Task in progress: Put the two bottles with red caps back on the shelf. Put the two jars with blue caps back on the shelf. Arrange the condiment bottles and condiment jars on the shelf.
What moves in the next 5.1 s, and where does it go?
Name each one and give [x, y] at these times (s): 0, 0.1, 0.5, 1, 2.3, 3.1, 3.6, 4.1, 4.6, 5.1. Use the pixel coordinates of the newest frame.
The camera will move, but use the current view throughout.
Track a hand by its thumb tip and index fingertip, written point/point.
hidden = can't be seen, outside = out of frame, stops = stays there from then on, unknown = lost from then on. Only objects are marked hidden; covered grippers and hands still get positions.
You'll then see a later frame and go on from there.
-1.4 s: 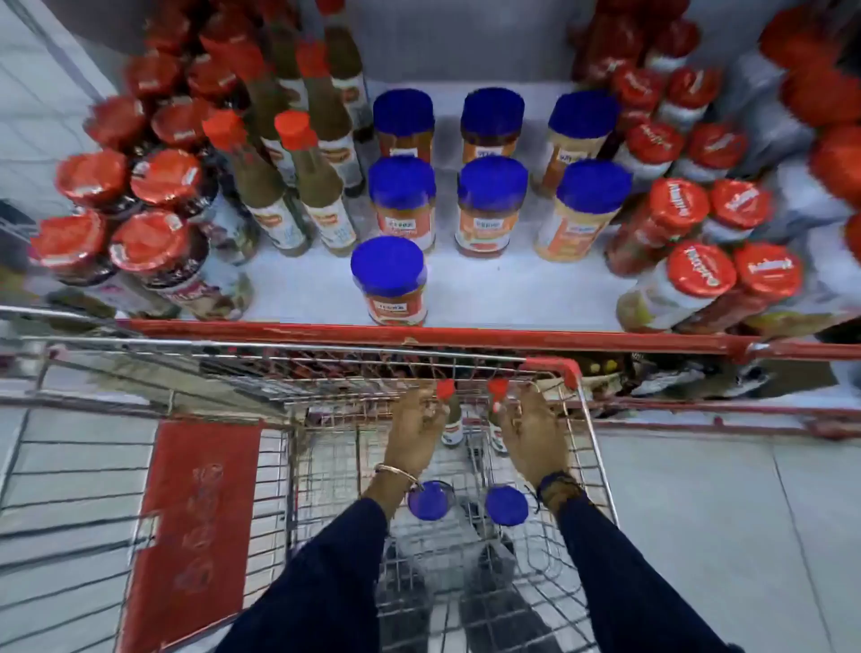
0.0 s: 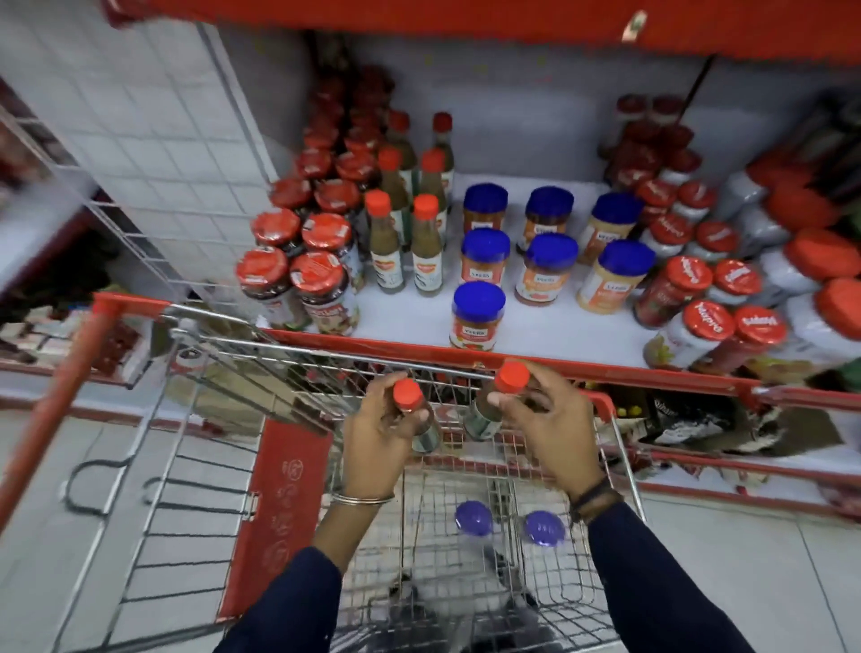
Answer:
green sauce bottle with red cap: [417, 416] [402, 394] [373, 293] [383, 300] stops
green sauce bottle with red cap: [494, 403] [483, 376] [435, 284] [427, 303] stops
blue-capped jar with green label: [474, 521] [474, 521] [474, 521] [474, 521] [487, 527] [526, 456] [585, 323] [571, 324] [557, 323] [557, 323]
blue-capped jar with orange label: [541, 529] [541, 529] [541, 529] [541, 529] [535, 534] [619, 446] [647, 325] [615, 327] stops
left hand: [425, 416]/[413, 380] [410, 390]/[393, 351] [376, 286]/[359, 251] [386, 290]/[372, 254] [484, 553]/[485, 505] [515, 475]/[526, 427] [585, 342]/[592, 289] [566, 337]/[575, 288] [468, 337]/[465, 319] [372, 291]/[365, 238]
right hand: [489, 399]/[501, 361] [478, 369]/[493, 325] [423, 272]/[438, 231] [415, 289]/[429, 257] [539, 562]/[536, 516] [612, 469]/[617, 430] [644, 340]/[651, 298] [616, 328]/[619, 312] [551, 332]/[556, 295] [419, 291]/[413, 259]

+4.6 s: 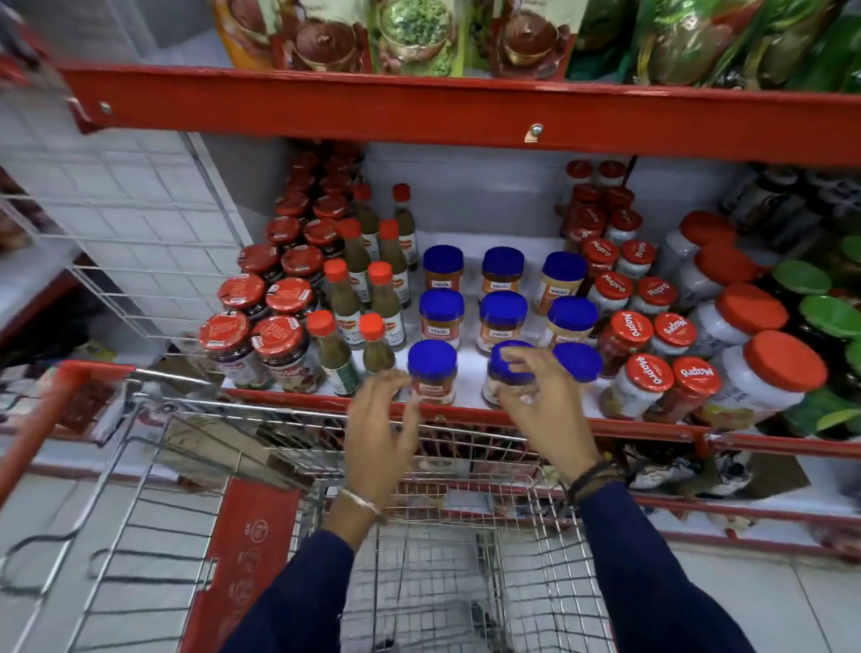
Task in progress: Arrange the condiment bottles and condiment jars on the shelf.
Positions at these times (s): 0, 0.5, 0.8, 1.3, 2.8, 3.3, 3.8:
left hand: [414, 395]/[412, 377] [327, 350]/[321, 299] [331, 344]/[329, 316] [340, 344]/[326, 319] [481, 372]/[483, 365] [478, 384]/[482, 370] [574, 400]/[564, 382]
right hand: [494, 387]/[499, 351] [371, 348]/[367, 317] [365, 350]/[371, 324] [360, 345]/[378, 321] [544, 395]/[539, 373] [554, 393]/[532, 380] [652, 380]/[611, 368]

